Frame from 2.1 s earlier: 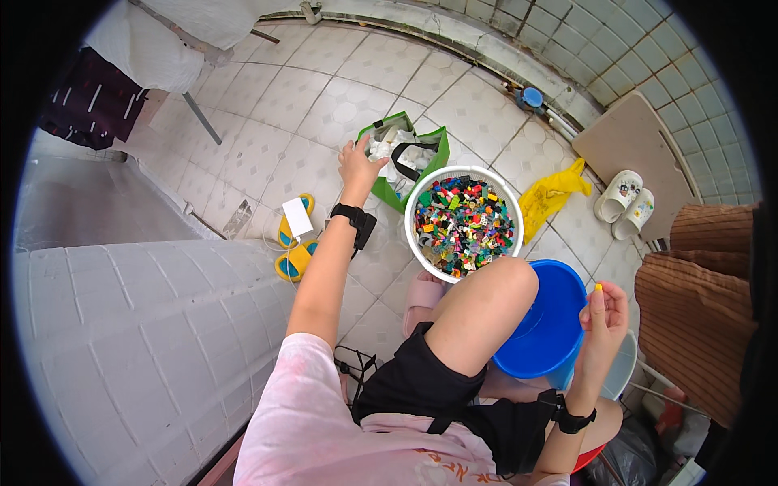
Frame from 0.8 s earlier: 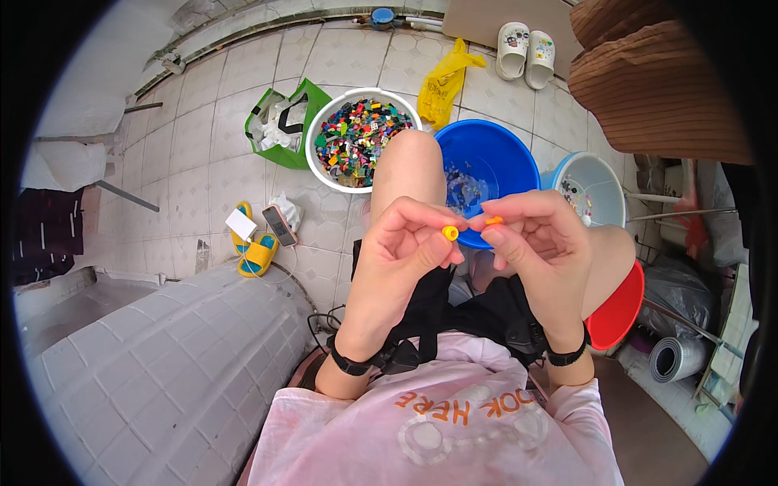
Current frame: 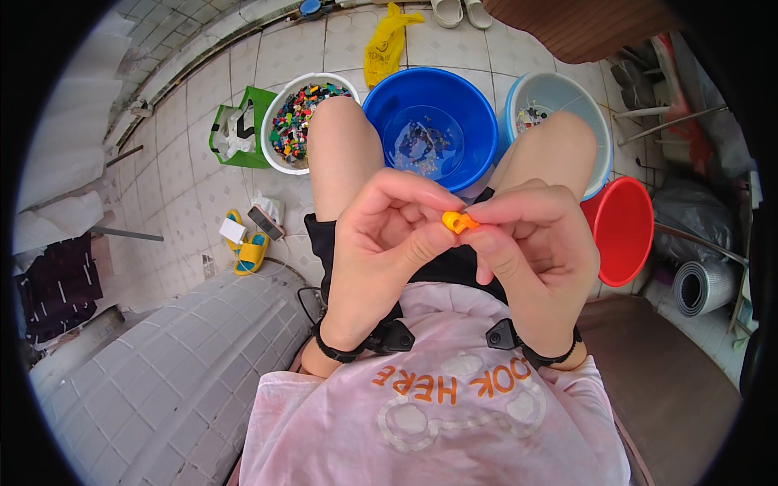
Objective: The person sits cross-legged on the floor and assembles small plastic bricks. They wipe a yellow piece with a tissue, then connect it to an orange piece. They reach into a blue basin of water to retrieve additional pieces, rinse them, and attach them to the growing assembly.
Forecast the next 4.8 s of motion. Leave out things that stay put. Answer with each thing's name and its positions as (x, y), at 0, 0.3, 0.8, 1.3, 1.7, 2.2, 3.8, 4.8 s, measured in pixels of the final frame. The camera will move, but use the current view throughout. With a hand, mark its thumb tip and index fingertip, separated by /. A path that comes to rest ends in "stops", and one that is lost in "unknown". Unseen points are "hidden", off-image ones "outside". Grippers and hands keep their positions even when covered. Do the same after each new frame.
small yellow round plastic piece: (452, 220) (445, 208) (450, 202) (453, 199) (453, 199) (456, 204) (465, 202) (468, 203)
thin orange plastic piece: (469, 222) (468, 225) (495, 209) (481, 205) (466, 197) hidden hidden (497, 195)
left hand: (445, 236)/(435, 197) (443, 229)/(431, 193) (448, 216)/(436, 183) (454, 211)/(437, 181) (457, 213)/(438, 190) (457, 214)/(442, 198) (464, 209)/(455, 195) (468, 209)/(452, 192)
right hand: (480, 237)/(479, 205) (481, 226)/(477, 205) (510, 223)/(517, 188) (494, 226)/(496, 198) (490, 221)/(482, 204) (495, 221)/(482, 206) (503, 229)/(490, 214) (514, 201)/(516, 185)

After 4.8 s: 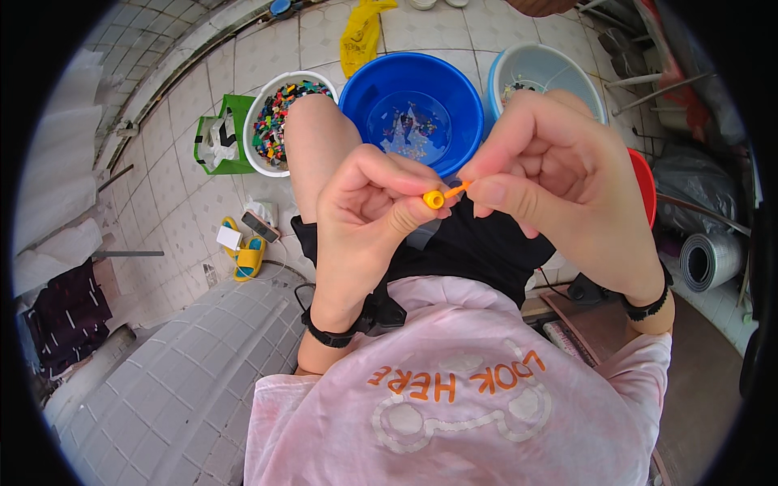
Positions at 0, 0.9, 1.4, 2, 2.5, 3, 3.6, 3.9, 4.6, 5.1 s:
small yellow round plastic piece: (433, 199) (426, 208) (436, 208) (442, 215) (426, 152) hidden hidden hidden hidden hidden
thin orange plastic piece: (457, 190) hidden hidden (463, 209) (470, 166) (461, 86) (472, 101) (465, 98) (480, 99) (478, 97)
left hand: (434, 206)/(414, 188) (427, 213)/(417, 198) (435, 209)/(427, 197) (437, 217)/(430, 201) (422, 161)/(412, 147) (400, 110)/(393, 105) (407, 146)/(404, 144) (407, 136)/(403, 137) (416, 164)/(409, 165) (411, 168)/(414, 165)
right hand: (478, 195)/(480, 175) (463, 227)/(451, 214) (470, 197)/(481, 198) (498, 203)/(498, 199) (502, 169)/(499, 162) (471, 88)/(465, 87) (480, 101)/(478, 104) (473, 98)/(470, 100) (487, 97)/(485, 101) (485, 96)/(483, 100)

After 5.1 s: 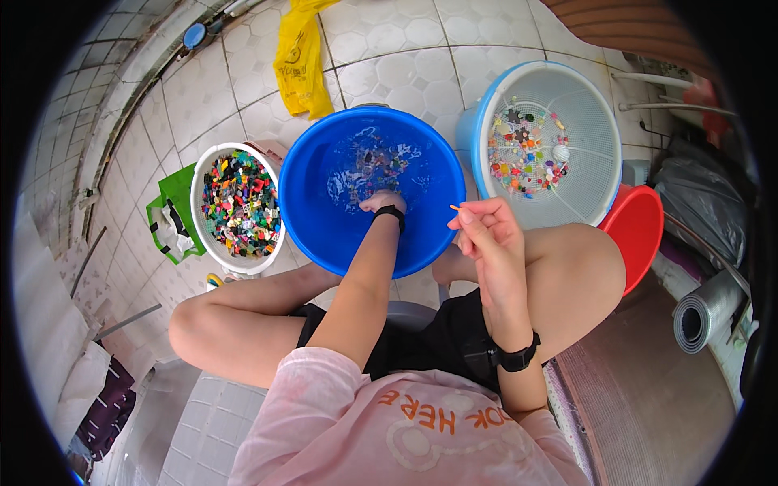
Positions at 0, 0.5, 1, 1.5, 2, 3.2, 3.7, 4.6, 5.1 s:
small yellow round plastic piece: hidden hidden hidden hidden hidden (417, 353) (434, 384) (413, 388) (394, 372)
thin orange plastic piece: (456, 208) (451, 210) (445, 213) (443, 215) (438, 217) (445, 371) (452, 395) (428, 401) (404, 374)
left hand: (386, 203)/(389, 202) (388, 199)/(381, 200) (388, 196)/(380, 197) (391, 207)/(379, 199) (391, 209)/(379, 202) (410, 353)/(410, 347) (428, 385)/(425, 378) (407, 386)/(401, 384) (384, 368)/(386, 368)

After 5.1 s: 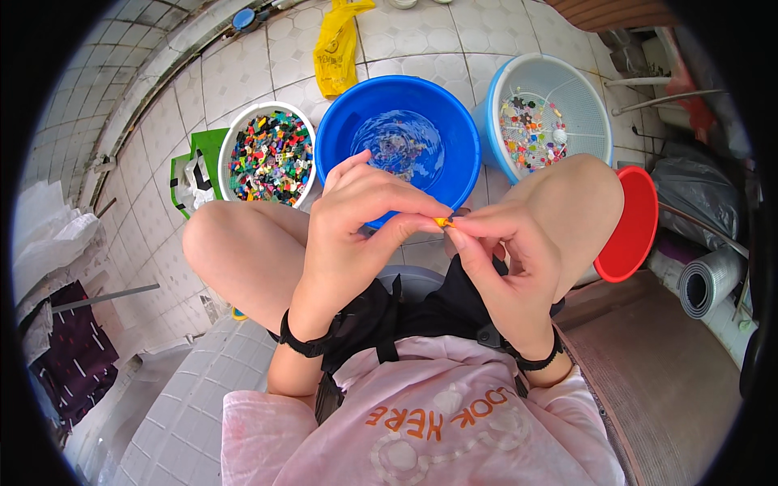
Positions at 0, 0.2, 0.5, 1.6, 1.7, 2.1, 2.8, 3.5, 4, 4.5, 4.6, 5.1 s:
small yellow round plastic piece: (441, 222) (429, 237) (425, 245) (374, 214) (373, 212) (363, 179) (314, 212) (271, 251) (284, 207) (301, 180) (307, 183) (302, 232)
thin orange plastic piece: (451, 224) (437, 239) (425, 221) (397, 183) (397, 177) (399, 176) (326, 203) (272, 242) hidden hidden hidden (393, 147)
left hand: (430, 220)/(435, 215) (416, 235)/(424, 231) (415, 245)/(419, 238) (373, 220)/(367, 212) (372, 216)/(368, 208) (364, 186)/(360, 175) (316, 219)/(313, 206) (278, 259)/(268, 241) (286, 215)/(282, 200) (303, 187)/(299, 175) (307, 190)/(304, 177) (304, 240)/(300, 221)
right hand: (458, 238)/(462, 229) (451, 247)/(451, 239) (442, 257)/(446, 249) (399, 179)/(405, 178) (400, 175)/(404, 173) (403, 175)/(401, 173) (336, 204)/(334, 201) (280, 246)/(285, 234) (416, 143)/(418, 147) (406, 161)/(409, 163) (404, 155)/(406, 156) (404, 151)/(406, 151)

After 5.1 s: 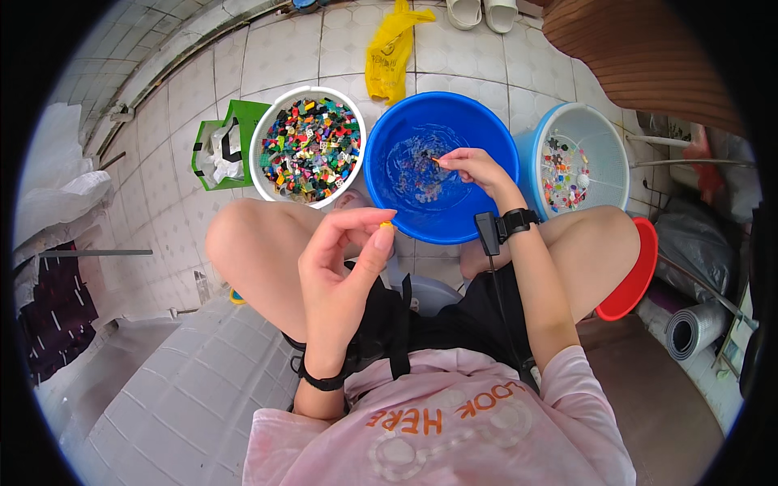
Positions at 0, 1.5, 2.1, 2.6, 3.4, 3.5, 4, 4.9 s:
small yellow round plastic piece: (387, 225) (282, 221) (282, 222) (370, 196) (418, 176) (419, 171) (424, 176) (452, 182)
thin orange plastic piece: (436, 160) (307, 195) hidden hidden hidden hidden hidden hidden
left hand: (388, 233)/(385, 214) (290, 227)/(278, 200) (287, 228)/(279, 207) (373, 206)/(369, 190) (419, 182)/(417, 174) (420, 177)/(417, 169) (425, 183)/(424, 173) (451, 191)/(450, 178)
right hand: (446, 167)/(448, 167) (318, 196)/(321, 186) (298, 148)/(304, 142) (469, 134)/(468, 137) (449, 174)/(454, 171) (445, 176)/(448, 173) (430, 158)/(430, 149) (432, 157)/(432, 159)

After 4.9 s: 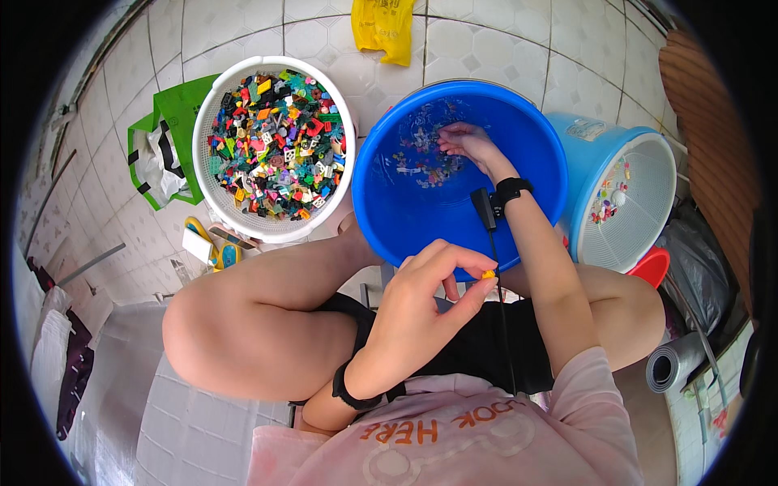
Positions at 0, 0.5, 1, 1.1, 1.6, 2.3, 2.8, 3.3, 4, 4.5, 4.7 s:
small yellow round plastic piece: (487, 275) (485, 287) (459, 274) (467, 283) (494, 310) (480, 301) (466, 278) (467, 280) (479, 292) (476, 334) (458, 349)
tiny white plastic piece: hidden hidden (441, 164) (456, 175) hidden hidden hidden hidden hidden hidden hidden
left hand: (485, 289)/(487, 270) (481, 298)/(484, 282) (459, 288)/(455, 266) (465, 297)/(462, 275) (491, 321)/(494, 308) (479, 311)/(476, 297) (464, 289)/(463, 273) (465, 292)/(463, 276) (476, 304)/(474, 289) (475, 347)/(473, 332) (458, 357)/(456, 344)
right hand: (442, 134)/(442, 134) (429, 149)/(431, 145) (452, 167)/(439, 155) (467, 174)/(459, 170) (475, 180)/(486, 183) (474, 147)/(479, 129) (463, 132)/(466, 121) (455, 123)/(453, 124) (443, 131)/(445, 126) (473, 171)/(476, 171) (456, 171)/(458, 166)

